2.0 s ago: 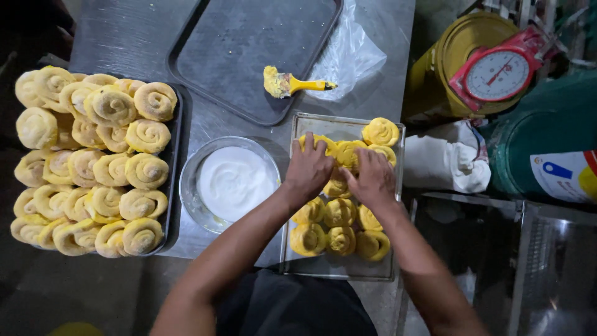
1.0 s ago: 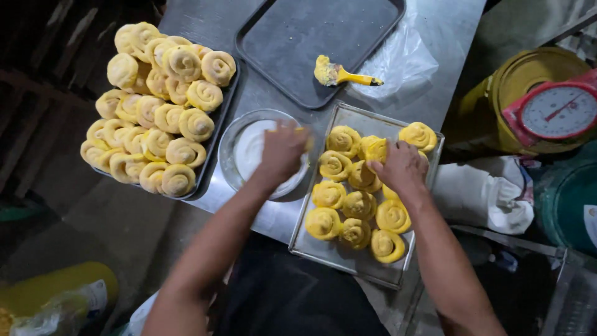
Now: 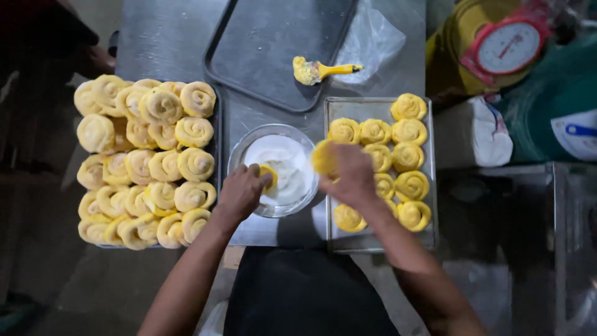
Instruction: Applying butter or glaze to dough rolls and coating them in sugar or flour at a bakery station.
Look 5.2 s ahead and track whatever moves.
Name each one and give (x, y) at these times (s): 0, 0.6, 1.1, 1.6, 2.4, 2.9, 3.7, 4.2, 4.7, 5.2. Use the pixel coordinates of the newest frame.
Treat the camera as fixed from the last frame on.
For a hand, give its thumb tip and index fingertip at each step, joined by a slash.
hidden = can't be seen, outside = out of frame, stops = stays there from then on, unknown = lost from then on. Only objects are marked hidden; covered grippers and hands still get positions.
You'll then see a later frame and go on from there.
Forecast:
yellow spiral dough roll: (264, 177) (260, 166) (264, 169) (266, 177) (272, 176) (268, 181) (264, 170) (271, 175) (265, 158) (261, 175)
yellow spiral dough roll: (326, 159) (290, 174) (295, 173) (295, 164) (299, 170) (297, 174) (295, 184) (298, 186) (310, 175) (309, 178)
left hand: (260, 186)/(269, 181) (258, 180)/(264, 167) (260, 181)/(267, 174) (266, 190)/(270, 184) (269, 195)/(271, 188) (266, 194)/(267, 184) (260, 184)/(264, 177) (266, 192)/(265, 182) (261, 169)/(261, 163) (259, 188)/(259, 179)
right hand: (323, 176)/(331, 146) (290, 184)/(291, 168) (289, 183)/(292, 169) (294, 177)/(292, 166) (302, 192)/(298, 179) (300, 191)/(300, 177) (302, 204)/(297, 192) (304, 198)/(299, 191) (314, 190)/(316, 181) (310, 190)/(317, 184)

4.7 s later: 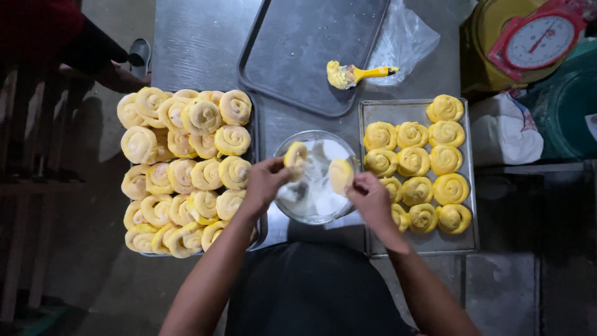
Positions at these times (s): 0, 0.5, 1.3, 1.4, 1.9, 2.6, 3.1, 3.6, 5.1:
yellow spiral dough roll: (296, 160) (292, 176) (143, 150) (142, 148) (138, 151) (142, 149) (153, 149) (146, 140) (146, 140)
yellow spiral dough roll: (340, 175) (339, 179) (308, 158) (280, 152) (178, 145) (181, 149) (179, 153) (177, 152) (165, 143)
yellow spiral dough roll: (445, 109) (445, 109) (445, 109) (445, 109) (445, 109) (445, 109) (445, 109) (445, 109) (430, 115)
left hand: (292, 170)/(291, 164) (290, 189)/(290, 181) (144, 162)/(133, 153) (142, 159)/(134, 152) (154, 162)/(134, 155) (151, 166)/(141, 158) (157, 167)/(146, 157) (155, 170)/(145, 159) (376, 135)/(371, 125)
right hand: (344, 190)/(346, 182) (340, 191)/(346, 184) (314, 168)/(318, 159) (285, 161)/(289, 149) (180, 148)/(185, 136) (167, 169)/(171, 141) (176, 161)/(154, 141) (191, 175)/(172, 141) (445, 105)/(440, 100)

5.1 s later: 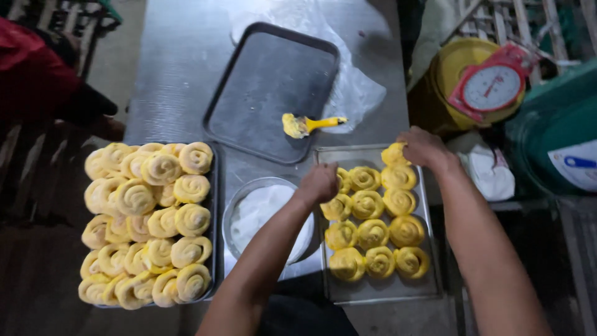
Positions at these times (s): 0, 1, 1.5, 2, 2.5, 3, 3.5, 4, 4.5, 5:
yellow spiral dough roll: (340, 180) (339, 180) (344, 197) (345, 200) (343, 194) (247, 222) (242, 224) (245, 229) (243, 228) (239, 227)
yellow spiral dough roll: (365, 179) (365, 179) (369, 193) (368, 200) (372, 200) (293, 227) (278, 229) (280, 231) (279, 220) (279, 214)
yellow spiral dough roll: (396, 155) (388, 192) (393, 205) (395, 214) (390, 216) (386, 218) stops
left hand: (338, 178)/(334, 168) (341, 171)/(336, 171) (344, 210)/(346, 206) (343, 211)/(349, 200) (349, 211)/(342, 184) (255, 234)/(243, 218) (241, 234)/(241, 229) (245, 236)/(245, 230) (251, 246)/(251, 242) (245, 246)/(243, 244)
right hand: (403, 147)/(400, 142) (377, 206)/(392, 190) (374, 220)/(394, 196) (378, 219)/(384, 190) (364, 222)/(376, 196) (286, 243)/(299, 215) (278, 239)/(276, 230) (277, 241)/(274, 226) (278, 239)/(275, 226) (274, 232)/(273, 216)

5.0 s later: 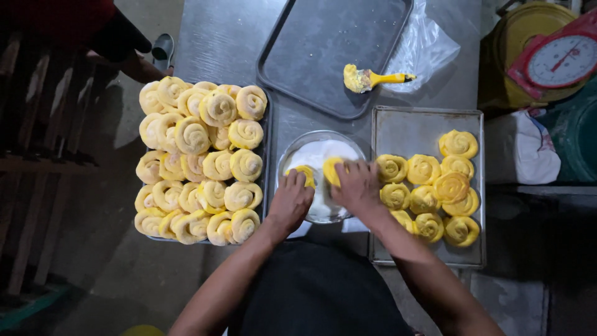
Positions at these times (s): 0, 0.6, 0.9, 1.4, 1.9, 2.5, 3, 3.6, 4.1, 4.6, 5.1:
yellow spiral dough roll: (302, 177) (308, 173) (301, 173) (308, 181) (304, 171) (279, 151) (225, 134) (226, 140) stops
yellow spiral dough roll: (335, 171) (345, 160) (347, 164) (332, 174) (336, 168) (341, 167) (343, 167) (226, 161) (159, 176) (157, 173) (151, 169)
left hand: (306, 197)/(303, 195) (296, 177)/(297, 178) (292, 178)/(292, 179) (306, 199)/(304, 193) (301, 182)/(298, 176) (273, 160)/(262, 153) (213, 144)/(207, 147) (180, 199)/(176, 193) (133, 186)/(143, 182) (140, 186)/(141, 179) (212, 170)/(205, 161)
right hand: (335, 186)/(337, 170) (355, 169)/(349, 158) (350, 178)/(353, 158) (337, 190)/(337, 174) (339, 184)/(331, 165) (342, 181)/(337, 155) (342, 179)/(342, 154) (236, 169)/(238, 147) (167, 185)/(168, 180) (180, 199)/(185, 179) (349, 214)/(349, 203)

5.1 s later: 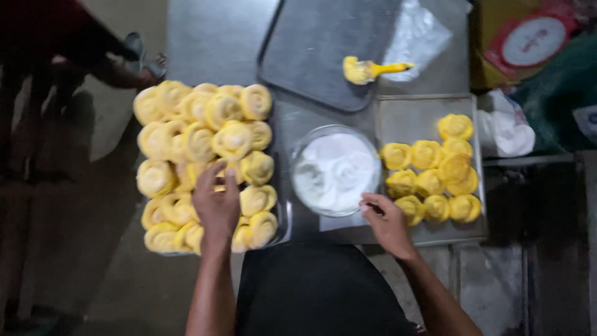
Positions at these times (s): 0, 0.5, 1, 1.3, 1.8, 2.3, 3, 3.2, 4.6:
yellow spiral dough roll: (454, 169) (456, 175) (443, 165) (422, 160) (405, 166) (382, 167) (345, 169) (351, 166) (355, 175)
left hand: (232, 172)/(224, 163) (365, 177)/(361, 164) (292, 194)/(286, 197) (309, 208)/(311, 218) (315, 196)/(318, 205) (305, 201)/(308, 209) (326, 198)/(330, 189) (349, 179)/(352, 170) (365, 198)/(361, 189)
right hand: (365, 207)/(364, 196) (446, 175)/(463, 171) (431, 180)/(459, 153) (411, 177)/(438, 144) (397, 183)/(421, 148) (373, 182)/(387, 150) (373, 187)/(371, 172) (396, 187)/(398, 172) (424, 192)/(426, 180)

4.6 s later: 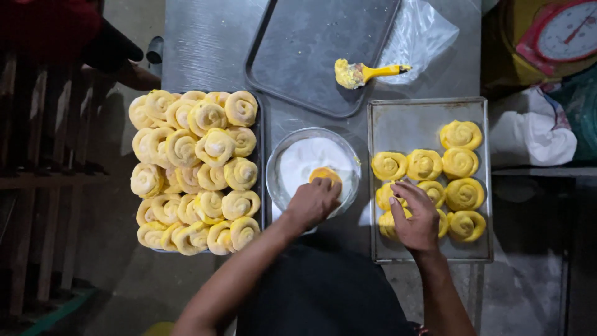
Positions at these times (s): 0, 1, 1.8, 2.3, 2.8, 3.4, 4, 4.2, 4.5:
yellow spiral dough roll: (325, 179) (311, 164) (161, 183) stops
yellow spiral dough roll: (389, 165) (389, 165) (389, 165) (389, 165) (389, 165) (389, 164) (412, 175) (405, 179) (407, 180)
yellow spiral dough roll: (460, 136) (460, 136) (460, 136) (460, 136) (460, 136) (457, 136) (461, 153) (463, 153) (461, 160)
left hand: (337, 202)/(334, 193) (305, 177)/(299, 165) (164, 200)/(150, 194) (165, 201)/(150, 193) (214, 175)/(207, 165) (386, 156)/(387, 151) (412, 203)/(418, 184) (419, 199)/(416, 182) (419, 203)/(416, 179)
right hand: (392, 198)/(394, 185) (391, 199)/(393, 187) (382, 200)/(382, 187) (386, 199)/(387, 188) (476, 143)/(481, 132) (459, 120)/(460, 120) (471, 171)/(474, 157) (474, 169)/(475, 150) (462, 178)/(473, 155)

